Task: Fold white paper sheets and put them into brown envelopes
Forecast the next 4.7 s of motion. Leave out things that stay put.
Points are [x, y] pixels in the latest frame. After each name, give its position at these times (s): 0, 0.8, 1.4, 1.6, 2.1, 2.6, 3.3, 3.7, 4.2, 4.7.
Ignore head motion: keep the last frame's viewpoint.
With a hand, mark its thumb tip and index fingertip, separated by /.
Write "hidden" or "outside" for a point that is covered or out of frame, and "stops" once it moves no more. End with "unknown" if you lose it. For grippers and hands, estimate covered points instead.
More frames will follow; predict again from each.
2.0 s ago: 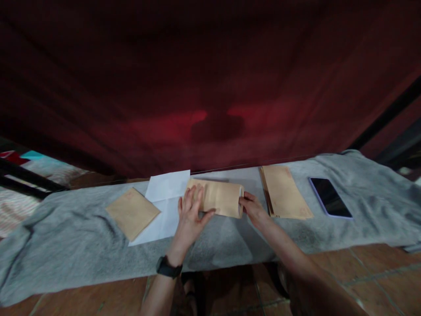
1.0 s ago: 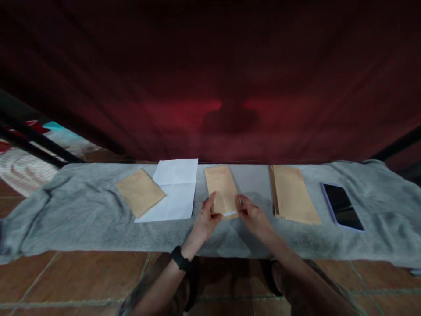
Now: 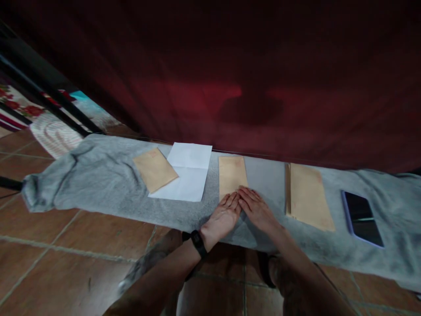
left hand: [234, 213]/[246, 204] [233, 211]/[243, 205] [235, 213]/[241, 207] [235, 213]/[241, 207] [231, 212]/[240, 209] [232, 213]/[243, 206] [229, 211]/[240, 210] [229, 205]/[238, 200] [227, 202]/[224, 185] [228, 200]/[233, 187]
right hand: [241, 202]/[237, 191] [236, 196]/[228, 189] [224, 175]/[219, 164] [222, 168]/[220, 159] [225, 181]/[219, 172] [230, 194]/[223, 189] [229, 177]/[226, 167] [235, 189]/[228, 181] [233, 222]/[233, 202] [235, 202]/[235, 188]

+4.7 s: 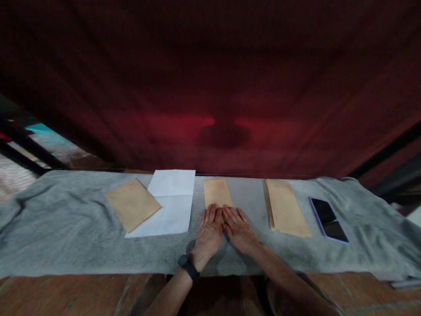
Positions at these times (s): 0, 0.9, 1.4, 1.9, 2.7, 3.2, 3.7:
brown envelope: [218, 200] [218, 204] [219, 203] [221, 202] [221, 204] [234, 188] [226, 208]
left hand: [217, 225]/[220, 210] [227, 196]/[224, 185] [231, 205]/[230, 195] [232, 225]/[231, 212] unknown
right hand: [224, 226]/[222, 211] [228, 223]/[235, 202] [229, 224]/[236, 203] [233, 222]/[237, 203] [234, 223]/[235, 204] [239, 207]/[230, 199] [242, 211]/[236, 202]

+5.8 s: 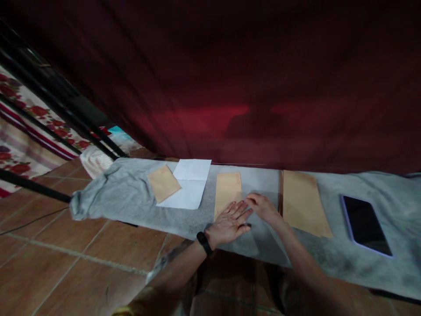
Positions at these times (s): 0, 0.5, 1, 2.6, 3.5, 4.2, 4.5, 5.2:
brown envelope: [228, 194] [225, 196] [225, 192] [230, 195] [292, 180] [302, 198] [298, 200] [298, 200]
creased white paper sheet: [189, 183] [189, 183] [189, 183] [189, 183] [189, 183] [183, 184] [185, 185] [220, 198]
left hand: [248, 230]/[251, 212] [251, 248]/[251, 222] [238, 223]/[245, 220] unknown
right hand: [246, 201]/[244, 205] [238, 201]/[234, 204] [239, 203]/[233, 202] [241, 205]/[240, 197] [305, 186]/[302, 183] [314, 204]/[313, 197] [294, 192]/[292, 186] [249, 204]/[246, 193]

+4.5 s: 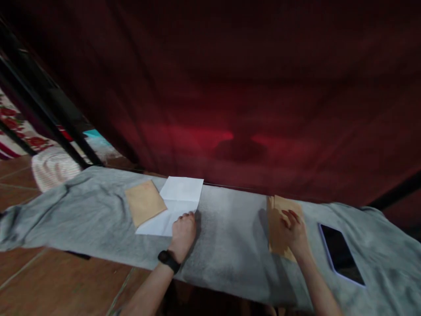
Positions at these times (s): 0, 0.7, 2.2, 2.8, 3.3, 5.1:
creased white paper sheet: [176, 205] [213, 223] [215, 221] [218, 224] [218, 224] [224, 235]
left hand: [191, 221]/[192, 218] [219, 235]/[215, 219] [207, 232]/[204, 217] [221, 238]/[221, 222] [211, 234]/[209, 218] [225, 238]/[226, 224]
right hand: [284, 219]/[281, 213] [242, 230]/[238, 218] [240, 232]/[238, 221] [230, 228]/[229, 219] [225, 236]/[228, 221] [248, 238]/[242, 224]

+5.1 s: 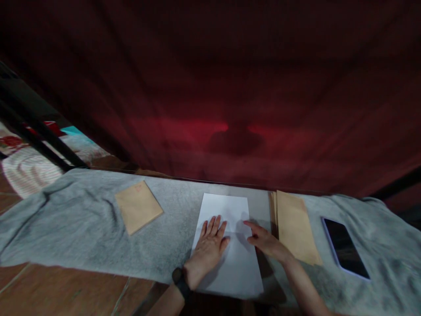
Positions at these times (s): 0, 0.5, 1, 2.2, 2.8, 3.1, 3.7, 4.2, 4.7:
left hand: [227, 240]/[227, 224] [222, 239]/[224, 224] [206, 218]/[209, 212] [219, 214]/[220, 202] [210, 211]/[206, 201] [220, 220]/[221, 205] [216, 221]/[214, 207] [207, 219]/[203, 206] [223, 227]/[226, 213]
right hand: [251, 237]/[244, 223] [254, 239]/[245, 225] [257, 240]/[248, 226] [223, 213]/[225, 203] [239, 211]/[245, 201] [229, 215]/[230, 203] [231, 221]/[233, 208] [241, 217]/[246, 205] [227, 225]/[227, 212]

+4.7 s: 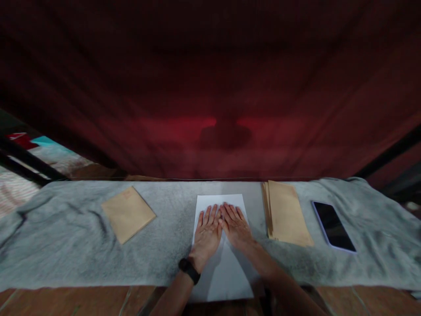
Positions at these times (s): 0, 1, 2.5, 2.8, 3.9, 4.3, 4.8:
creased white paper sheet: [222, 238] [224, 232] [224, 227] [223, 228] [225, 224] stops
left hand: [218, 224]/[220, 209] [210, 220]/[205, 207] [208, 237]/[202, 217] [222, 254]/[221, 231] [221, 272]/[218, 241] [224, 254]/[224, 232] [219, 244]/[212, 224]
right hand: [222, 221]/[221, 208] [244, 208]/[242, 209] [235, 215]/[240, 203] [221, 237]/[220, 219] [236, 230]/[237, 213] [225, 237]/[224, 222] [229, 235]/[233, 218]

